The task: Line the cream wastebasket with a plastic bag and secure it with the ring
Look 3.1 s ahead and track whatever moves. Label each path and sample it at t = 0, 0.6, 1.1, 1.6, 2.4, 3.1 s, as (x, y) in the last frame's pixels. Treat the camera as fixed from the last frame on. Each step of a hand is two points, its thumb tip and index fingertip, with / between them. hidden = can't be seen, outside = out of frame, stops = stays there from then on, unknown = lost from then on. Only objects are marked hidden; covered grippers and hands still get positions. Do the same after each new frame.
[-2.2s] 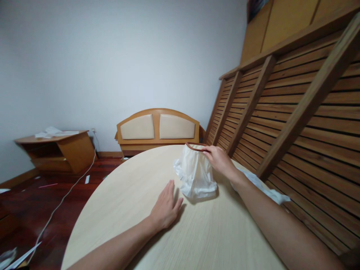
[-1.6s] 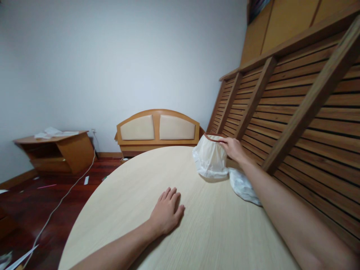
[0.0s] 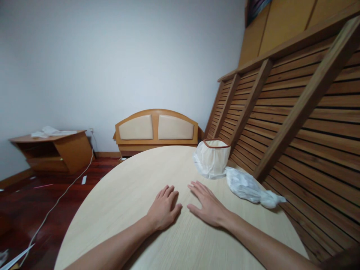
left hand: (180, 205)/(179, 193) (182, 214)/(181, 194) stops

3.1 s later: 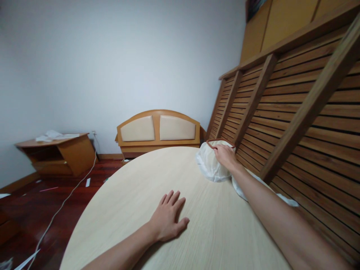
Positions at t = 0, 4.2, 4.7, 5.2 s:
cream wastebasket: (214, 159) (183, 193) stops
brown retaining ring: (220, 145) (221, 183) stops
empty white plastic bag: (213, 164) (186, 204) (188, 190) (185, 146)
right hand: (215, 149)/(213, 148) (200, 186)/(198, 186) (204, 158)/(201, 157) (185, 93)/(183, 79)

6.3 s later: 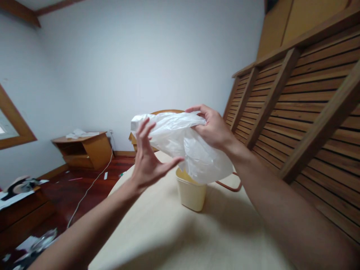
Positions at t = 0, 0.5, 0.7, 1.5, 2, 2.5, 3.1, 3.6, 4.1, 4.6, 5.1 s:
empty white plastic bag: (186, 143) (191, 148) (191, 148) (161, 170) (136, 190) (141, 192) (137, 186) stops
white plastic bag with contents: (251, 188) (251, 188) (251, 188) (251, 188) (266, 192) (278, 197) (217, 202) (220, 202) (219, 200) (213, 187) (213, 178)
left hand: (181, 159)/(159, 126) (144, 143)/(148, 133) (165, 158)/(152, 125) (160, 149)/(160, 140) (147, 177)/(147, 160) (151, 180)/(152, 157) (212, 172)/(213, 170) (219, 172)/(210, 172) (200, 162)/(199, 151) (220, 169)/(210, 170) (214, 155)/(211, 159)
right hand: (188, 125)/(184, 113) (197, 134)/(193, 123) (194, 135)/(188, 127) (189, 173)/(184, 149) (283, 205)/(281, 197) (264, 168)/(268, 170) (215, 180)/(209, 164) (228, 171)/(225, 169) (226, 168)/(222, 157) (220, 151)/(224, 144) (211, 156)/(213, 168)

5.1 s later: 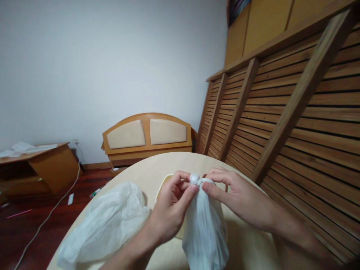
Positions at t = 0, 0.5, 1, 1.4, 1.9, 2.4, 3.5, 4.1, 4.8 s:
white plastic bag with contents: (205, 226) (214, 231) (206, 240) (217, 214) (213, 234) (211, 238) (219, 229) outside outside
left hand: (202, 185)/(198, 186) (209, 185)/(201, 170) (183, 174)/(184, 178) (181, 180)/(182, 190) (177, 172)/(168, 163) (151, 162)/(140, 156) (138, 162)/(138, 157) outside/(154, 258) (86, 269)/(106, 225)
right hand: (198, 184)/(201, 197) (205, 179)/(217, 184) (203, 180)/(218, 189) (218, 158)/(222, 163) (205, 176)/(213, 174) (229, 164)/(233, 159) (267, 143)/(275, 133) outside outside

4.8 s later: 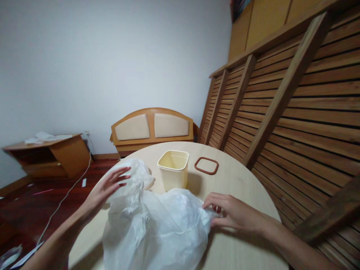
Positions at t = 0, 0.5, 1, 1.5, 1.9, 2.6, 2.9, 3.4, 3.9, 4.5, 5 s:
white plastic bag with contents: (160, 229) (167, 225) (173, 230) (190, 232) (200, 234) (195, 220) (189, 149) (170, 138) (173, 148) (170, 146) (174, 162)
left hand: (119, 182)/(127, 169) (144, 198)/(147, 200) (139, 233)/(150, 235) (134, 264)/(150, 246) (172, 265)/(186, 231) (188, 245)/(179, 186) (177, 166)/(152, 131) (165, 134)/(159, 130) (177, 152)/(170, 140) (160, 134)/(162, 136) (150, 149)/(149, 154)
right hand: (211, 224)/(204, 213) (217, 184)/(212, 187) (208, 235)/(201, 219) (235, 206)/(231, 204) (226, 259)/(198, 206) (202, 194)/(199, 194) (185, 125)/(183, 123) (171, 126)/(170, 121) unknown

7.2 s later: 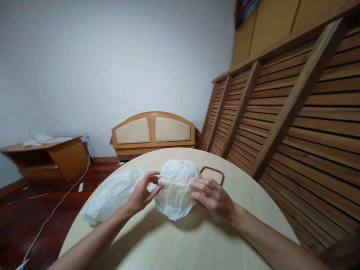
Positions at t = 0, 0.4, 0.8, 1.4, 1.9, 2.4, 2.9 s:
white plastic bag with contents: (177, 188) (176, 195) (179, 197) (178, 195) (178, 196) stops
left hand: (160, 185)/(159, 175) (165, 213)/(167, 211) (161, 206)/(164, 203) (163, 188)/(167, 187) (167, 186)/(163, 181) (166, 210)/(166, 212) (170, 169)/(167, 169)
right hand: (195, 195)/(190, 195) (193, 196)/(190, 196) (200, 212)/(199, 215) (182, 196)/(178, 184) (180, 189)/(176, 183) (181, 188)/(177, 187) (176, 186)/(174, 187)

